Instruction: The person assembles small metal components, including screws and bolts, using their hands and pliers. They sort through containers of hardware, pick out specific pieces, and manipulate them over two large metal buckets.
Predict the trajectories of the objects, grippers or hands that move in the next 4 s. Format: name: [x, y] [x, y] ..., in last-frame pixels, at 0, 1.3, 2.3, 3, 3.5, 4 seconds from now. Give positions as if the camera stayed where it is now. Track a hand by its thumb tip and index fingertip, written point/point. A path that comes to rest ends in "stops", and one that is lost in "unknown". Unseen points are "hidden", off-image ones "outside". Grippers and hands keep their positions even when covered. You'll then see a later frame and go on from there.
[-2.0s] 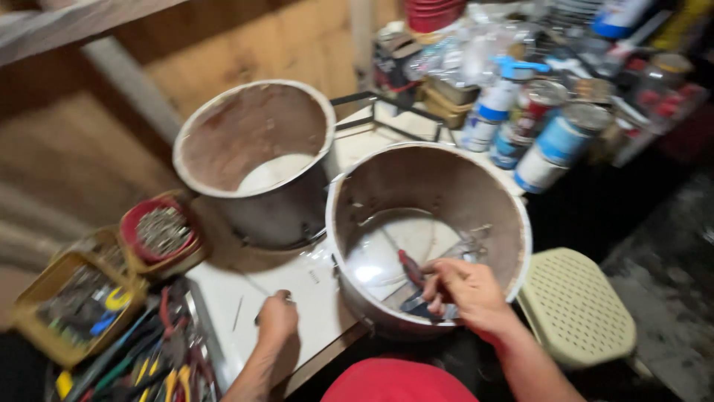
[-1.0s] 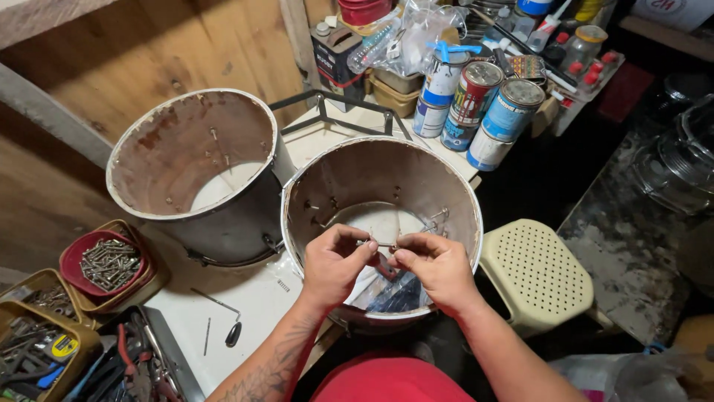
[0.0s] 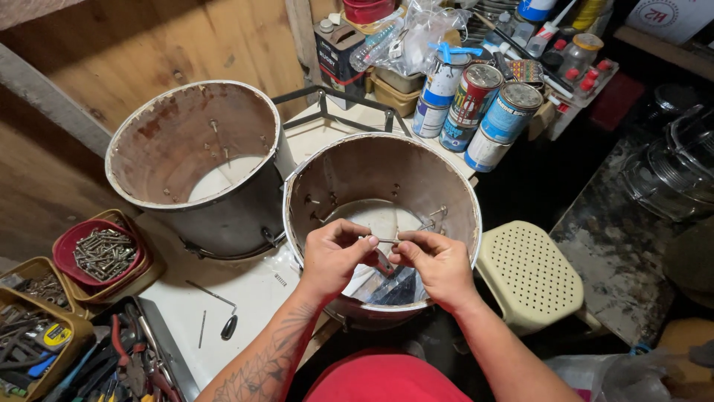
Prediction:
long metal bolt with nut: [387, 240] [393, 246] [393, 250] [396, 251] stops
left hand: [381, 240]/[375, 234] [390, 252]/[389, 250] [384, 251]/[390, 263] [395, 258]/[404, 257] [397, 261]/[395, 271] [396, 262]/[400, 259]

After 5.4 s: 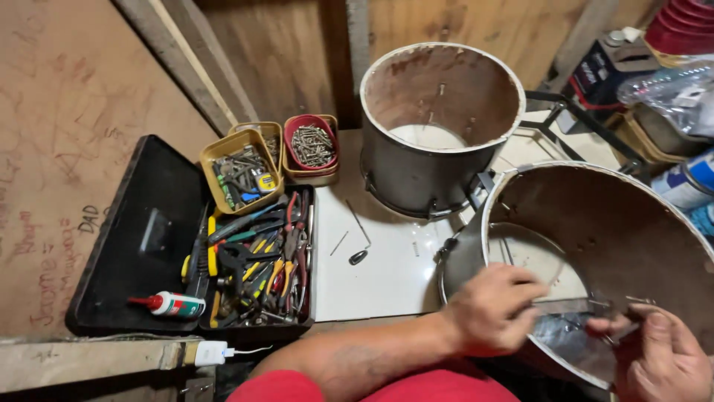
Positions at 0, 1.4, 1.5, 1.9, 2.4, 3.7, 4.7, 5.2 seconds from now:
long metal bolt with nut: [625, 332] [573, 312] [572, 312] [574, 309] [575, 314] [587, 317] [579, 318] [581, 316]
pliers with dark red handles: [299, 271] [299, 271] [299, 271] [299, 271] [299, 271] [299, 271] [302, 269] [276, 245]
left hand: [529, 307]/[545, 290] [374, 289]/[383, 274] [369, 272]/[378, 256] [367, 241]/[370, 239] [349, 222]/[353, 215] [306, 287]/[299, 286] [301, 287]/[289, 294] [244, 262]/[251, 257]
right hand: [656, 314]/[631, 309] [587, 304]/[584, 293] [585, 304]/[581, 292] [587, 306]/[580, 295] [586, 310]/[580, 302] [599, 311]/[593, 301] [589, 322]/[584, 305] [583, 320]/[584, 307]

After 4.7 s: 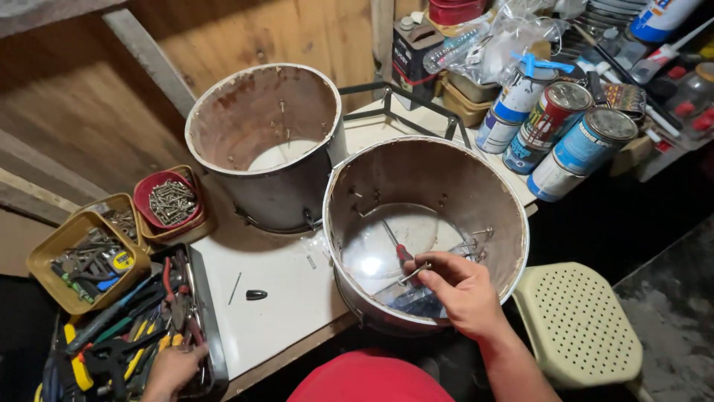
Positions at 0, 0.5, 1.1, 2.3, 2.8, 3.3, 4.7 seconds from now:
long metal bolt with nut: [414, 272] [415, 270] [410, 226] hidden hidden hidden [397, 250]
small metal drum key: hidden hidden [353, 320] [367, 278] [376, 297] [365, 292] [360, 270]
pliers with dark red handles: [190, 332] [142, 322] [398, 274] [404, 260] [428, 276] [416, 276] [417, 291]
left hand: [206, 348]/[197, 361] [120, 353]/[131, 343] [386, 312]/[392, 312] [394, 269]/[399, 278] [399, 286]/[411, 284] [394, 282]/[402, 286] [382, 256]/[383, 259]
right hand: [421, 272]/[415, 260] [417, 273]/[417, 261] [434, 226]/[428, 228] [415, 243]/[393, 239] [424, 256]/[420, 279] [407, 288]/[403, 282] [435, 335]/[421, 329]

